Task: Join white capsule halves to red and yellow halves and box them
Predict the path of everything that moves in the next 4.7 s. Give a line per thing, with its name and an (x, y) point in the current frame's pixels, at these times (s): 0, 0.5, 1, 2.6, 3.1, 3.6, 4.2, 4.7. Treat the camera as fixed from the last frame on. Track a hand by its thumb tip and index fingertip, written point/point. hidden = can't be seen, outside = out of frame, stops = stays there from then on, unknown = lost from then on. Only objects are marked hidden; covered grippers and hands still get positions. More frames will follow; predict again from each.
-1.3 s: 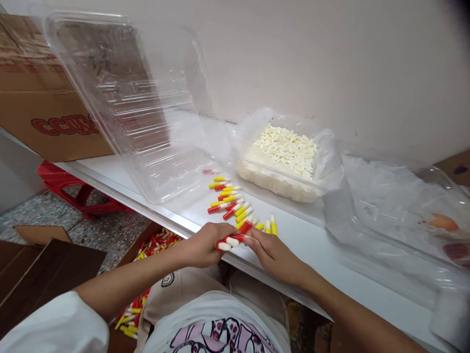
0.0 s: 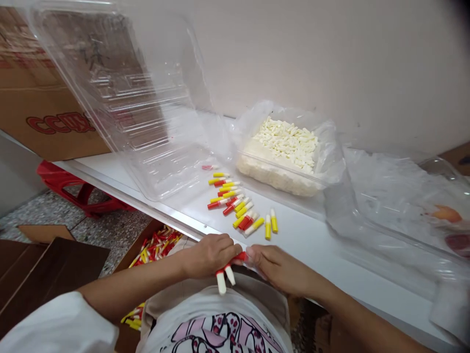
bunch of red and white capsules: (229, 270) (222, 221) (219, 232) (226, 234) (213, 222) (218, 219) (238, 231) (237, 240)
left hand: (238, 252)/(237, 247) (215, 224)/(222, 202) (233, 233)/(228, 239) (226, 226)/(228, 217) (213, 215)/(215, 202) (220, 227)/(219, 229) (236, 238)/(230, 247) (231, 245)/(227, 246)
right hand: (252, 239)/(258, 258) (371, 217)/(365, 217) (372, 212)/(376, 218) (311, 207)/(310, 203) unknown

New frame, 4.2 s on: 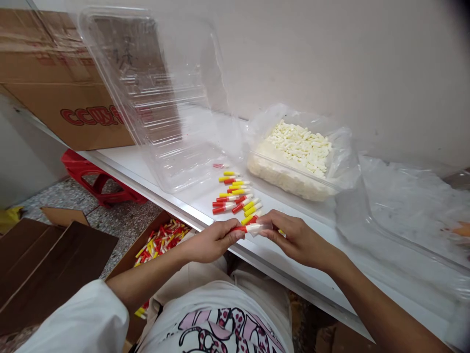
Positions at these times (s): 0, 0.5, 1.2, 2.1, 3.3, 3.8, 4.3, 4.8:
bunch of red and white capsules: (247, 228) (244, 238) (223, 209) (223, 209) hidden hidden hidden hidden
large handful of red and yellow capsules: (239, 202) (239, 202) (239, 202) (238, 193) (256, 199) (271, 203) (172, 220) (150, 242)
left hand: (246, 234)/(239, 243) (239, 241)/(234, 243) (220, 189)/(221, 186) (221, 186)/(222, 181) (254, 205)/(255, 197) (270, 203)/(274, 200) (172, 221)/(175, 215) (146, 229)/(149, 226)
right hand: (264, 233)/(258, 230) (245, 242)/(253, 247) (253, 189)/(252, 194) (247, 184)/(245, 175) (259, 209)/(265, 196) (272, 208)/(274, 196) (179, 225)/(170, 206) (176, 234)/(173, 216)

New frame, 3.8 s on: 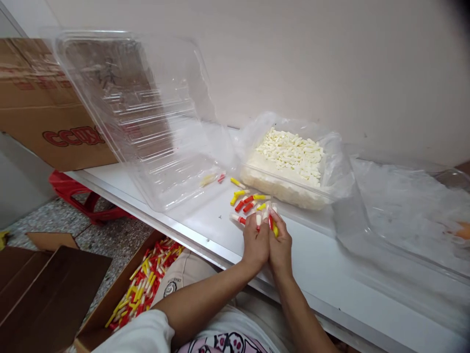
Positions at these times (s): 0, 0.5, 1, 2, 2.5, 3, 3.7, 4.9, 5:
large handful of red and yellow capsules: (264, 220) (159, 248) (135, 273) hidden hidden hidden hidden hidden hidden
small handful of red and yellow capsules: (247, 202) (247, 202) (247, 202) (250, 203) (250, 201) (248, 202) (258, 206) (116, 303) hidden
left hand: (264, 218)/(268, 214) (160, 248)/(163, 238) (134, 253)/(139, 249) (237, 178)/(231, 169) unknown
right hand: (266, 223)/(268, 209) (167, 251)/(158, 230) (165, 261)/(162, 240) (258, 217)/(275, 205) (260, 219)/(275, 207) (246, 215)/(265, 200) (261, 197)/(260, 193) (216, 213)/(217, 201) (238, 208)/(241, 195)

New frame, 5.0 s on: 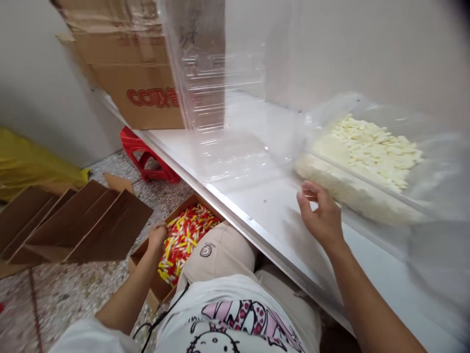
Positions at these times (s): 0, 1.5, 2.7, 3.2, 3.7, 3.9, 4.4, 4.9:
plastic bag of white capsule halves: (367, 165) (367, 165) (367, 165) (367, 165) (368, 156) (382, 141) (387, 141) (386, 134)
right hand: (296, 196)/(300, 184) (410, 237)/(402, 230) unknown

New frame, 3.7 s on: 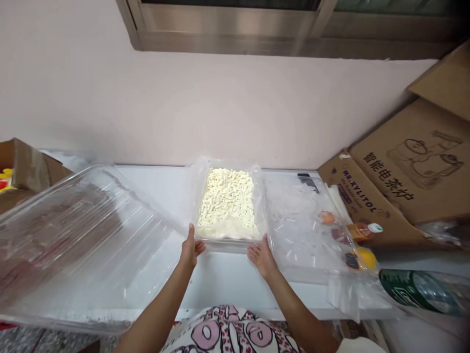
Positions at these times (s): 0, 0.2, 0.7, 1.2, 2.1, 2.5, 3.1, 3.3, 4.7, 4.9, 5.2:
clear plastic tray lid: (305, 226) (305, 226) (305, 226) (305, 226) (305, 226) (305, 226) (305, 226) (305, 226) (305, 226) (306, 225) (314, 228)
right hand: (266, 235)/(254, 240) (254, 240)/(247, 244) (253, 219)/(252, 224) (237, 220)/(235, 221) (245, 185)/(250, 189) (258, 147)/(258, 152) (231, 191)/(230, 198) (209, 157)/(215, 157) (312, 250)/(324, 253) (314, 258)/(318, 267) (310, 262)/(315, 267)

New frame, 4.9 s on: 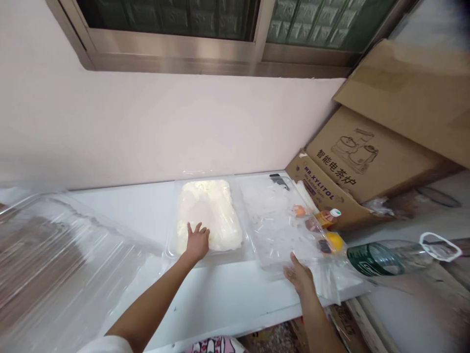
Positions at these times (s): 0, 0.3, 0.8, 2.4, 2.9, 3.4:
large clear plastic tray: (59, 279) (59, 279) (59, 279) (59, 279) outside (120, 148)
clear plastic tray lid: (283, 221) (289, 222) (295, 233) (211, 217) stops
left hand: (204, 239)/(212, 234) (213, 239)/(211, 233) (262, 235)/(252, 222) (10, 324)/outside outside unknown
right hand: (292, 251)/(298, 259) (290, 256)/(295, 259) (302, 269)/(307, 271) (196, 290)/(201, 295) (171, 298)/(177, 289) (214, 257)/(226, 223)

